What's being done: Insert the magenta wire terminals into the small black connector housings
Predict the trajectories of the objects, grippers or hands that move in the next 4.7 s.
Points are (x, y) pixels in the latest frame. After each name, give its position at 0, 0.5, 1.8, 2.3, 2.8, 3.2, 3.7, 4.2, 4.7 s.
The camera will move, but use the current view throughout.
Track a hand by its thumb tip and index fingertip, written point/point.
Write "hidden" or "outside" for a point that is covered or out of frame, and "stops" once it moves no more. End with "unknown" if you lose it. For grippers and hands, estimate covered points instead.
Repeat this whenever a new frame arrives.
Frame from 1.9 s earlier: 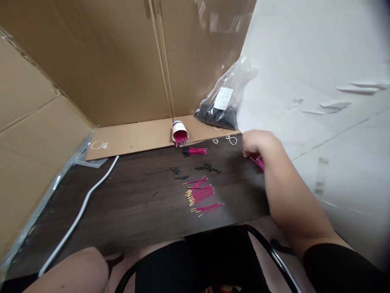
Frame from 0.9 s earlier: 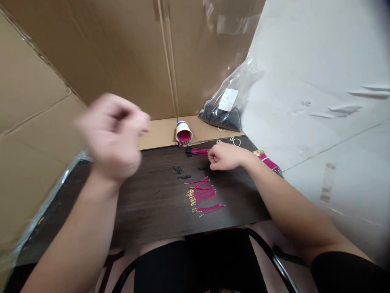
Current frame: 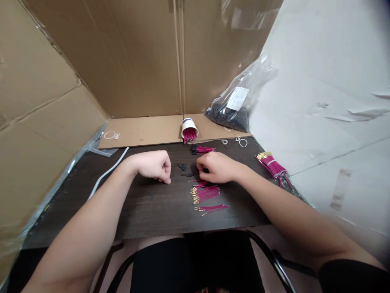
magenta wire with gold terminal: (199, 180) (199, 180) (198, 156) (198, 154) (198, 154) (200, 156) (198, 157) (198, 157) (202, 150)
small black connector housing: (166, 182) (163, 178) (195, 156) (193, 155) (194, 154) (195, 156) (196, 157) (196, 157) (196, 151)
left hand: (169, 183)/(165, 182) (162, 180)/(159, 178) (195, 158)/(195, 154) (193, 156)/(194, 154) (193, 156)/(194, 155) (195, 158)/(195, 157) (195, 159)/(196, 158) (195, 160)/(196, 158) (194, 157)/(192, 147)
right hand: (203, 174)/(204, 172) (201, 171)/(202, 170) (201, 160)/(201, 159) (202, 155)/(201, 154) (203, 155)/(201, 155) (202, 156)/(201, 154) (201, 157)/(200, 154) (201, 158)/(200, 155) (205, 151)/(206, 152)

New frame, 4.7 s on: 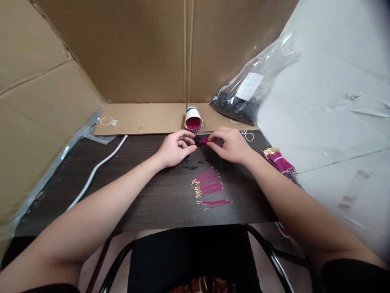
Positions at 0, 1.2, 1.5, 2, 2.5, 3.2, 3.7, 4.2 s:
magenta wire with gold terminal: hidden hidden (200, 178) (202, 156) (200, 147) (202, 142) stops
small black connector housing: hidden hidden (198, 153) (197, 145) stops
left hand: (197, 149)/(195, 139) (200, 163)/(199, 163) (198, 155)/(197, 156) (196, 147)/(198, 143) (193, 143)/(193, 141) (194, 145)/(194, 143) stops
right hand: (209, 143)/(209, 144) (204, 174)/(205, 176) (209, 175)/(210, 177) (207, 157)/(206, 159) (205, 147)/(203, 149) (207, 140)/(206, 143) (206, 141)/(206, 144) (203, 142)/(204, 145)

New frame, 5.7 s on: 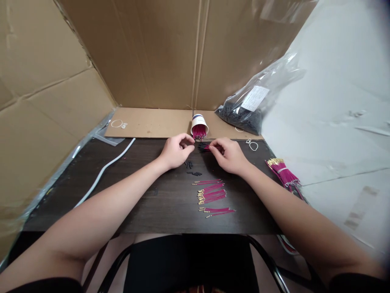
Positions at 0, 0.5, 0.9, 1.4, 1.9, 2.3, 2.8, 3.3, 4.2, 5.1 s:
magenta wire with gold terminal: hidden hidden hidden hidden (205, 179) (217, 149) (217, 149) (216, 153) (216, 158) (215, 157)
left hand: (194, 148)/(194, 144) (191, 152)/(192, 150) (192, 162)/(195, 159) (199, 175)/(198, 170) (201, 166)/(197, 166) (198, 156)/(198, 152) (198, 157)/(198, 152) (200, 154)/(198, 156) (201, 170)/(198, 169) (202, 159)/(199, 159)
right hand: (210, 147)/(211, 150) (212, 147)/(212, 149) (214, 153)/(214, 154) (214, 184)/(214, 182) (212, 176)/(214, 177) (224, 150)/(223, 149) (225, 149)/(223, 151) (226, 152)/(228, 154) (226, 154)/(229, 159) (227, 153)/(229, 158)

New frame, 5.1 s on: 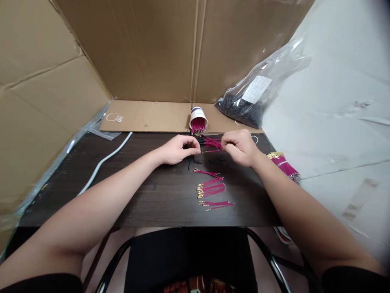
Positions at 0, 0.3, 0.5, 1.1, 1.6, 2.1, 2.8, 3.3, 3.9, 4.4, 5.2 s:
magenta wire with gold terminal: (208, 173) (208, 173) (208, 173) (208, 173) (208, 173) (208, 173) (208, 173) (208, 173) (202, 173) (207, 148) (204, 154)
small black connector housing: hidden hidden hidden hidden hidden hidden hidden (200, 162) (200, 158) (198, 156) (196, 154)
left hand: (201, 153)/(198, 153) (201, 153)/(198, 153) (202, 152)/(198, 152) (202, 150)/(198, 150) (202, 149)/(198, 150) (203, 149)/(199, 147) (200, 161)/(199, 155) (200, 164)/(199, 161) (199, 158)/(197, 158) (198, 156)/(197, 156) (193, 156)/(196, 156)
right hand: (226, 146)/(228, 152) (226, 145)/(227, 151) (225, 145)/(226, 151) (221, 147)/(222, 152) (221, 147)/(222, 153) (222, 146)/(222, 151) (223, 146)/(222, 147) (220, 148)/(221, 146) (207, 173)/(211, 175) (210, 150)/(207, 149) (210, 155)/(209, 155)

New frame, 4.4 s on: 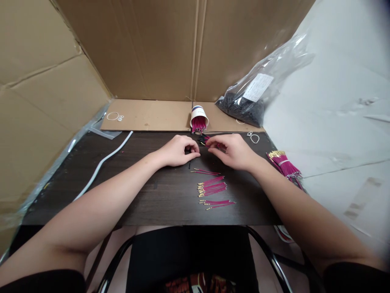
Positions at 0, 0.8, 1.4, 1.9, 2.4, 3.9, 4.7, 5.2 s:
small black connector housing: (199, 155) (197, 153) (198, 152) (200, 149) (201, 148) (202, 140) hidden hidden
right hand: (211, 149)/(208, 148) (211, 154)/(210, 154) (208, 150)/(208, 152) (209, 149)/(208, 150) (209, 149)/(207, 150) (213, 138)/(212, 138) (210, 145)/(211, 137) (209, 143)/(208, 140)

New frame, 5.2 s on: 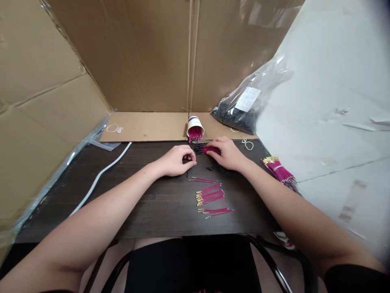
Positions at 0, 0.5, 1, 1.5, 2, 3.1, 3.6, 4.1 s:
magenta wire with gold terminal: (204, 180) (204, 180) (204, 180) (204, 180) (199, 180) (197, 176) (198, 177) (199, 179)
right hand: (207, 152)/(205, 149) (207, 152)/(206, 149) (207, 154)/(207, 148) (207, 173)/(211, 174) (204, 181)/(205, 182) (201, 177)/(208, 178) stops

